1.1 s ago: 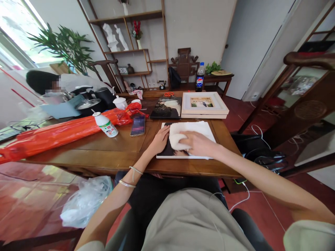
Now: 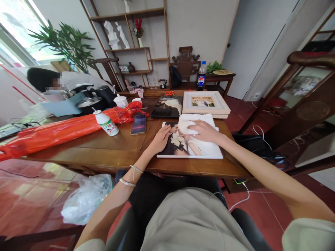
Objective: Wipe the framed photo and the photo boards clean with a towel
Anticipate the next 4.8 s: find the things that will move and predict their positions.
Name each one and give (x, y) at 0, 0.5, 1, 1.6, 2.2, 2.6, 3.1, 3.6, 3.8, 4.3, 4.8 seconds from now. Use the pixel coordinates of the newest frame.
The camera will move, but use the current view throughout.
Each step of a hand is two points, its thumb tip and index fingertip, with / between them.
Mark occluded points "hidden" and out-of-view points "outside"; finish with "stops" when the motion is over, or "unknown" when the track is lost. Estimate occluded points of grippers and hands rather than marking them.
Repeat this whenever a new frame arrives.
white towel: (197, 125) (200, 146) (200, 129) (207, 149) (208, 126) (211, 149) (202, 127) (206, 138) (206, 149) (203, 123) (205, 152)
right hand: (192, 134)/(188, 133) (200, 163)/(189, 160) (200, 136)/(193, 135) (211, 163)/(200, 164) (201, 130)/(202, 129) (213, 165)/(204, 165) (202, 133)/(199, 134) (211, 150)/(204, 152) (215, 166)/(203, 167) (199, 126)/(201, 127) (210, 165)/(201, 167)

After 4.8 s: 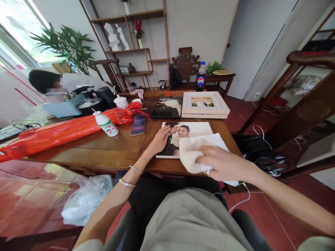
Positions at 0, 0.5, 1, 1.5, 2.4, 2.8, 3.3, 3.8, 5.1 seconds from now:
white towel: (204, 152) (202, 124) (200, 150) (195, 124) (188, 134) (188, 124) (183, 144) (173, 121) (203, 132)
right hand: (210, 165)/(201, 167) (200, 131)/(195, 131) (199, 168)/(188, 163) (191, 133)/(186, 131) (185, 143)/(178, 140) (182, 132)/(179, 130) (175, 158)/(172, 155) (165, 123)/(164, 123) (203, 145)/(196, 145)

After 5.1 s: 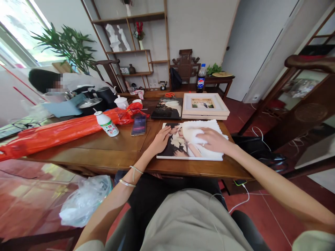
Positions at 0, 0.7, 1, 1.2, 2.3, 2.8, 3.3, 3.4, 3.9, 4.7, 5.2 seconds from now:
white towel: (203, 133) (204, 154) (202, 132) (202, 124) (196, 124) (193, 141) (190, 131) (189, 124) (189, 142) (187, 121) (185, 155)
right hand: (203, 146)/(196, 146) (204, 174)/(194, 169) (202, 142)/(196, 142) (196, 128)/(196, 129) (193, 131)/(187, 129) (189, 156)/(182, 152) (185, 138)/(180, 136) (183, 133)/(180, 130) (183, 155)/(179, 153) (180, 127)/(178, 126) (174, 168)/(172, 167)

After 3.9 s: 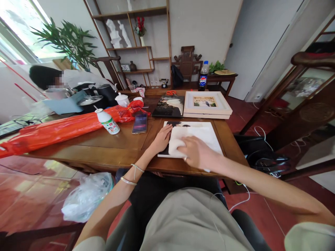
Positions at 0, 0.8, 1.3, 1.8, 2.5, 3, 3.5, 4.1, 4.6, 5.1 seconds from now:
white towel: (191, 142) (188, 120) (187, 154) (191, 122) (198, 123) (186, 122) (217, 121) (200, 133) (236, 142) (252, 117)
white wedding photo board with yellow stand: (189, 139) (189, 139) (189, 139) (189, 139) (189, 139) (189, 139) (188, 139) (186, 127) (211, 120) (185, 136)
left hand: (170, 133)/(175, 128) (170, 133)/(174, 127) (170, 133)/(174, 127) (170, 133)/(174, 127) (170, 133)/(174, 127) (170, 133)/(174, 126) (166, 131)/(166, 128) (164, 114)/(167, 112) (178, 131)/(179, 130) (163, 124)/(162, 128)
right hand: (184, 155)/(181, 152) (182, 126)/(180, 125) (175, 167)/(173, 167) (183, 127)/(180, 125) (200, 121)/(198, 117) (190, 112)/(184, 117) (220, 128)/(223, 130) (195, 143)/(190, 144) (224, 126)/(235, 117) (238, 134)/(247, 134)

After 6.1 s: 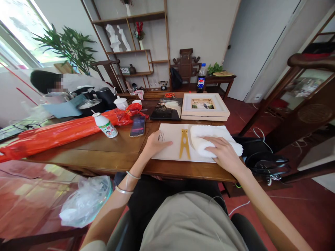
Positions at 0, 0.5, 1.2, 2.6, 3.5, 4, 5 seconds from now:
white towel: (214, 141) (213, 140) (212, 138) (204, 128) (196, 130) (193, 148) (190, 137)
left hand: (172, 143)/(164, 134) (171, 142)/(170, 135) (167, 137)/(171, 133) stops
right hand: (217, 153)/(204, 152) (215, 153)/(204, 151) (213, 152)/(200, 149) (194, 132)/(194, 132) (190, 137)/(184, 136) (191, 163)/(180, 159) (187, 146)/(179, 146)

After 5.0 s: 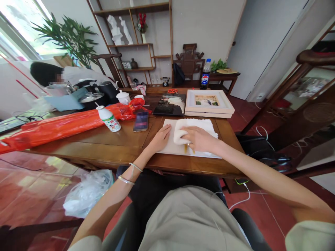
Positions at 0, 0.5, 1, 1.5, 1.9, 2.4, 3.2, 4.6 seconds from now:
white towel: (194, 133) (186, 147) (187, 135) (188, 128) (178, 120) (215, 130) (210, 131) (204, 141)
right hand: (191, 141)/(183, 141) (177, 163)/(173, 159) (175, 146)/(172, 144) (182, 137)/(174, 131) (173, 122)/(167, 121) (213, 136)/(204, 132) (209, 140)/(201, 138) (201, 149)/(193, 147)

